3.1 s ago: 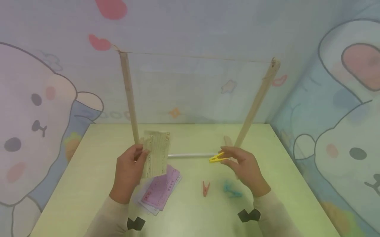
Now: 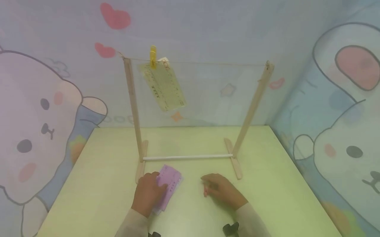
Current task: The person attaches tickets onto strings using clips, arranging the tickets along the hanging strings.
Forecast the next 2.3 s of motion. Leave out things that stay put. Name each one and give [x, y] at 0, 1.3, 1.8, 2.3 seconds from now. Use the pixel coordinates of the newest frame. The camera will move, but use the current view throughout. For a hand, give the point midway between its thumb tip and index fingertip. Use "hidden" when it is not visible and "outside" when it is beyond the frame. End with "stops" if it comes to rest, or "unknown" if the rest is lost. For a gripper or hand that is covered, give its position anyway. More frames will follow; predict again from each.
purple ticket: [167, 186] [167, 177] [179, 124] [191, 94]
red clip: [206, 190] [206, 183] [216, 112] [200, 57]
left hand: [163, 177] [160, 168] [170, 124] [183, 96]
right hand: [201, 180] [206, 176] [219, 112] [206, 55]

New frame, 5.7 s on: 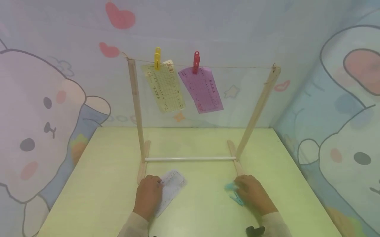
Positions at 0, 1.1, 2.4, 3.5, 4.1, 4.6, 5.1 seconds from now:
white printed ticket: [169, 190] [225, 105] [229, 97] [240, 90] stops
plain white ticket: hidden hidden hidden [168, 188] [166, 190] [164, 197] [163, 198]
blue clip: [231, 187] [250, 73] [238, 63] stops
left hand: [162, 180] [214, 105] [217, 96] [166, 173] [166, 180] [163, 178] [162, 180]
right hand: [231, 181] [255, 74] [237, 64] [229, 181] [230, 186] stops

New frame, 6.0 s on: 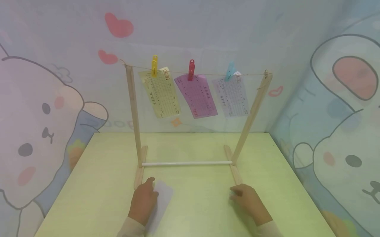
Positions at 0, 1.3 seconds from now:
plain white ticket: [160, 206] [218, 105]
blue clip: [232, 194] [223, 69]
left hand: [157, 182] [205, 93]
right hand: [227, 188] [222, 68]

